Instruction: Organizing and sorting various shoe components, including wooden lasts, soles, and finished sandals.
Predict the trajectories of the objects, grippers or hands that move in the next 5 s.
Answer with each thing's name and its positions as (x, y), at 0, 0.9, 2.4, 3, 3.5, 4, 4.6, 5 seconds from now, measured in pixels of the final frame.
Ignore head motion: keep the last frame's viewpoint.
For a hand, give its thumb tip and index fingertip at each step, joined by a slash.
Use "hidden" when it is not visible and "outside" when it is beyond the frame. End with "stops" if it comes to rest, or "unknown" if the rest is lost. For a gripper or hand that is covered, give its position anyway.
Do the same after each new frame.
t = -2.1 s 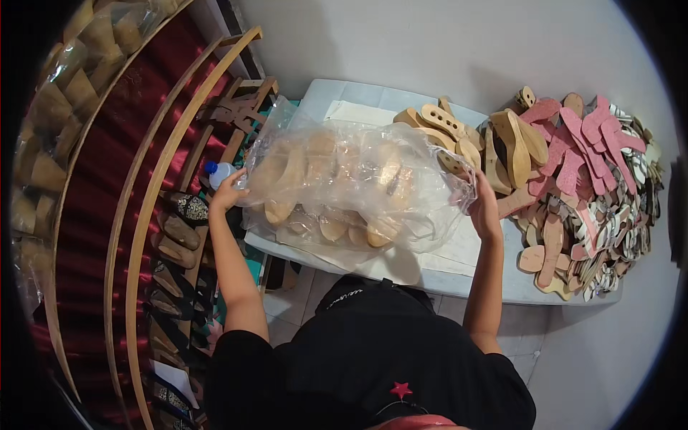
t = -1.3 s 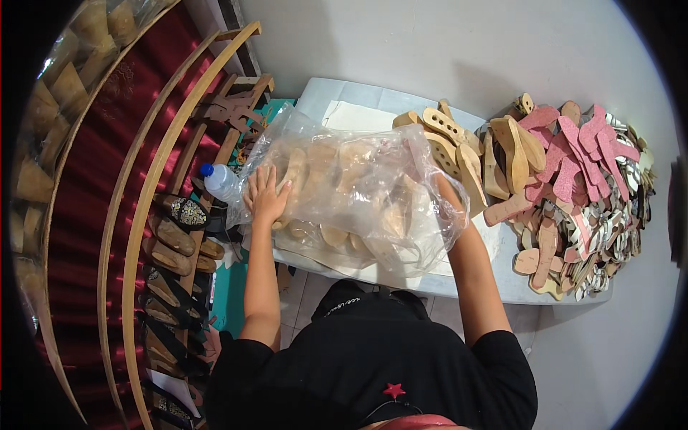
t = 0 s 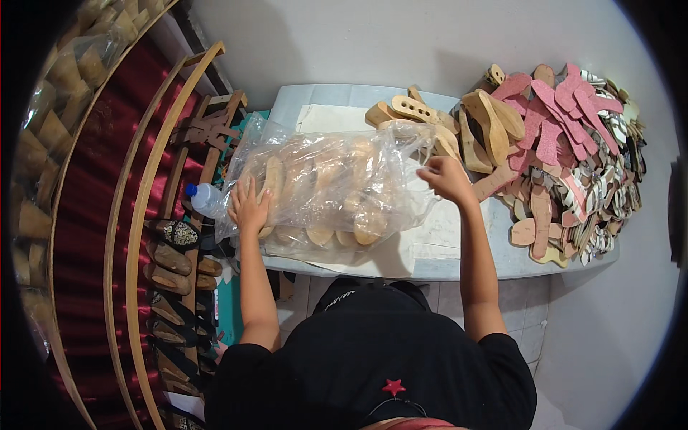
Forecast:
wooden wedge sole with black heel tip: (448, 147) (448, 147) (440, 158) (462, 156) (481, 168) (489, 167) (496, 166) (507, 173)
wooden wedge sole with holes and pen marks: (489, 127) (487, 123) (488, 157) (506, 164) (518, 146) (511, 153) (509, 161) (526, 161)
right hand: (418, 173)/(428, 179) (481, 152)/(502, 137) (498, 177)/(501, 156) (523, 135)/(525, 139) (533, 134)/(530, 136) (525, 140)/(516, 141) (523, 140)/(511, 144) (521, 143)/(510, 145)

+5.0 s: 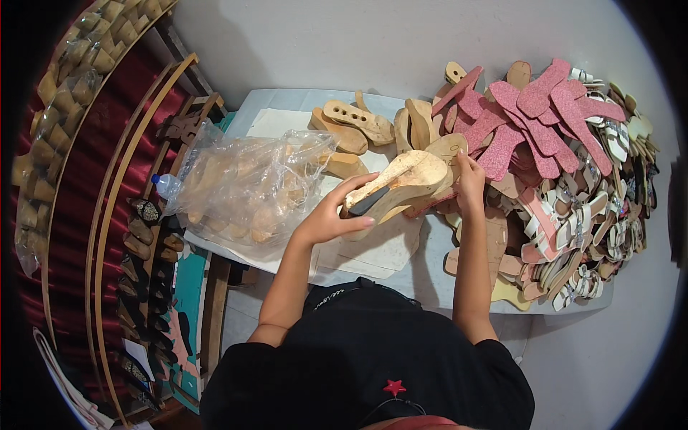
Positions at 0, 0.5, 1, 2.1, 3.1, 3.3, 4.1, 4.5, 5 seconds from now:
wooden wedge sole with black heel tip: (398, 185) (378, 199) (389, 199) (423, 182) (396, 198) (395, 212) (391, 208) (391, 212) (402, 212)
wooden wedge sole with holes and pen marks: (439, 172) (395, 191) (375, 160) (363, 184) (361, 192) (358, 185) (352, 186) (349, 186) (362, 181)
left hand: (371, 218)/(375, 177) (356, 183)/(382, 192) (375, 200)/(383, 181) (370, 200)/(363, 179) (365, 206)/(359, 180) (367, 200)/(362, 176) (379, 212)/(368, 187) (373, 208)/(374, 189) (389, 217)/(361, 188)
right hand: (462, 151)/(449, 155) (424, 147)/(417, 157) (391, 203)/(407, 170) (429, 181)/(423, 170) (408, 198)/(408, 179) (400, 187)/(407, 177) (385, 164)/(395, 161) (395, 167)/(381, 170) (422, 183)/(390, 174)

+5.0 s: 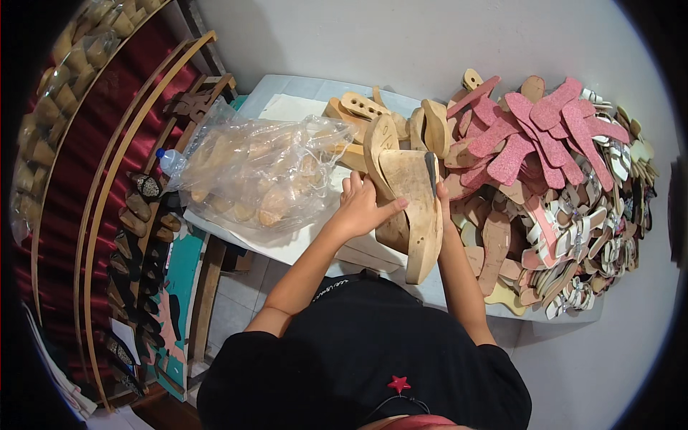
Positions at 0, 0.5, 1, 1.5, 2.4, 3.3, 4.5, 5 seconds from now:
clear plastic bag of wooden soles: (258, 172) (247, 172) (228, 172) (243, 156) (219, 161) (241, 150) (270, 170) (252, 181)
wooden wedge sole with black heel tip: (417, 206) (376, 207) (328, 215) (321, 156) (282, 146) (262, 126) (239, 150) (208, 175)
wooden wedge sole with holes and pen marks: (381, 172) (337, 188) (296, 215) (293, 152) (276, 122) (266, 93) (253, 105) (220, 119)
left hand: (404, 210)/(377, 179) (288, 183)/(274, 171) (278, 168)/(275, 168) (274, 198)/(272, 186) (289, 206)/(287, 188) (267, 178)/(267, 170) (210, 203)/(209, 202) (270, 133)/(266, 126)
right hand: (441, 180)/(408, 169) (383, 175)/(359, 189) (317, 169)/(309, 188) (354, 131)/(325, 128) (310, 110)/(286, 120) (301, 92)/(277, 95) (273, 115)/(259, 122) (279, 129)/(265, 134)

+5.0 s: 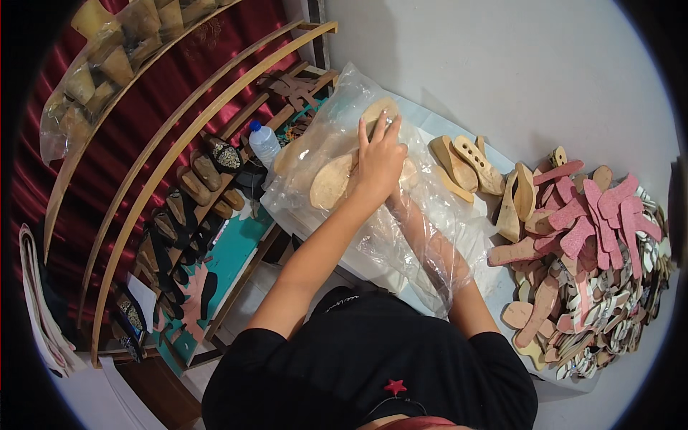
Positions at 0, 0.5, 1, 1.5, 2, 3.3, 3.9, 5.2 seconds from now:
clear plastic bag of wooden soles: (371, 193) (349, 194) (351, 185) (344, 176) (337, 177) (352, 183) (358, 193) (359, 193)
wooden wedge sole with black heel tip: (344, 174) (325, 150) (319, 137) (301, 137) (287, 143) (302, 130) (294, 136) (294, 136)
wooden wedge sole with holes and pen marks: (373, 124) (347, 124) (337, 123) (326, 125) (313, 134) (320, 142) (311, 142) (311, 142)
left hand: (413, 157)/(410, 148) (421, 190)/(421, 180) (338, 203)/(328, 196) (317, 195)/(308, 188) (311, 193)/(303, 188) (306, 160)/(296, 134) (382, 203)/(381, 164) (481, 266)/(478, 251)
right hand: (422, 156)/(396, 152) (363, 97)/(344, 101) (349, 109)/(332, 118) (317, 109)/(310, 118) (304, 116)/(306, 133) (374, 195)/(376, 178) (428, 226)/(430, 221) (487, 230)/(503, 225)

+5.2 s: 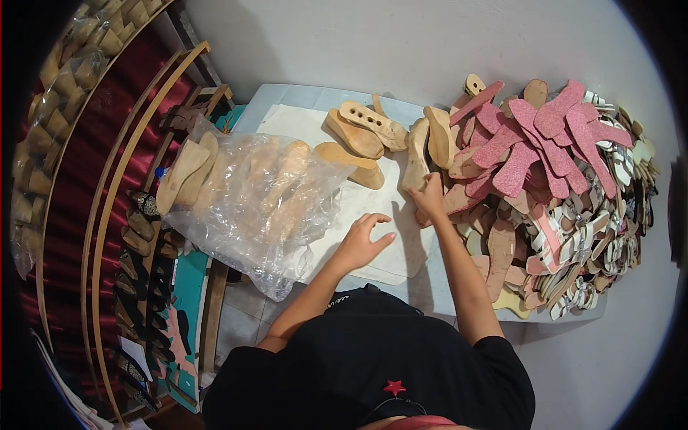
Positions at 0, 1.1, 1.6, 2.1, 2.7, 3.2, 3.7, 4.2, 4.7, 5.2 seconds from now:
clear plastic bag of wooden soles: (258, 202) (258, 202) (258, 202) (258, 202) (258, 202) (258, 202) (258, 202) (258, 202) (245, 197) (238, 195)
pale wooden wedge sole with holes: (416, 159) (379, 171) (338, 169) (348, 154) (378, 235) (313, 213) (316, 223) (311, 230) (361, 241) (324, 257)
orange-tan wooden wedge sole: (350, 164) (350, 164) (372, 151) (416, 193) (430, 215) (357, 244) (347, 251) (362, 246) (396, 252) (356, 258)
left hand: (393, 236)/(388, 220) (383, 199)/(377, 188) (349, 202)/(336, 183) (365, 185)/(346, 163) (382, 241)/(375, 201) (358, 244)/(354, 205) (355, 246)/(354, 209) (348, 234)/(339, 205) (321, 238)/(298, 207) (298, 203)/(295, 199)
right hand: (409, 189)/(427, 177) (388, 175)/(388, 171) (385, 169)/(394, 160) (439, 227)/(441, 198) (431, 237)/(435, 190) (386, 220)/(392, 192) (376, 198)/(376, 187) (406, 215)/(374, 196) (419, 220)/(394, 219) (346, 218)/(337, 229)

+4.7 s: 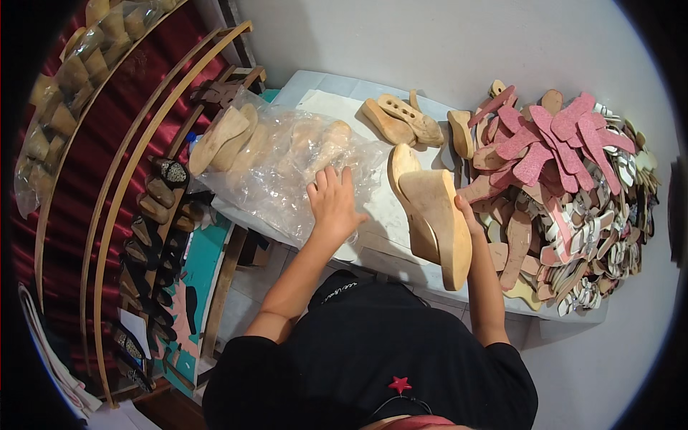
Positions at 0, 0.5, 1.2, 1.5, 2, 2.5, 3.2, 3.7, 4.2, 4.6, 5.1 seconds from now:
clear plastic bag of wooden soles: (285, 167) (281, 163) (269, 165) (271, 161) (266, 158) (264, 162) (250, 161) (256, 157) (274, 155) (294, 166) (305, 161)
pale wooden wedge sole with holes: (411, 204) (373, 219) (311, 144) (311, 142) (293, 139) (266, 145) (255, 150) stops
orange-tan wooden wedge sole: (441, 217) (403, 222) (331, 144) (343, 145) (315, 140) (249, 149) (237, 157) (237, 152) stops
left hand: (365, 206)/(347, 175) (352, 167)/(348, 165) (364, 177)/(366, 165) (363, 179)/(365, 163) (369, 173)/(373, 158) (373, 176)/(378, 164) (379, 176)/(385, 167) (386, 177)/(394, 169) (386, 178)/(387, 170) (374, 211)/(366, 194) (433, 197)/(428, 190)
right hand: (455, 195)/(429, 197) (388, 190)/(375, 204) (345, 121)/(322, 129) (355, 112)/(332, 123) (342, 145)/(320, 157) (263, 120)/(254, 140) (254, 123)/(266, 136) (252, 120)/(253, 130) (367, 167)/(360, 161) (462, 174)/(461, 173) (458, 153)/(470, 147)

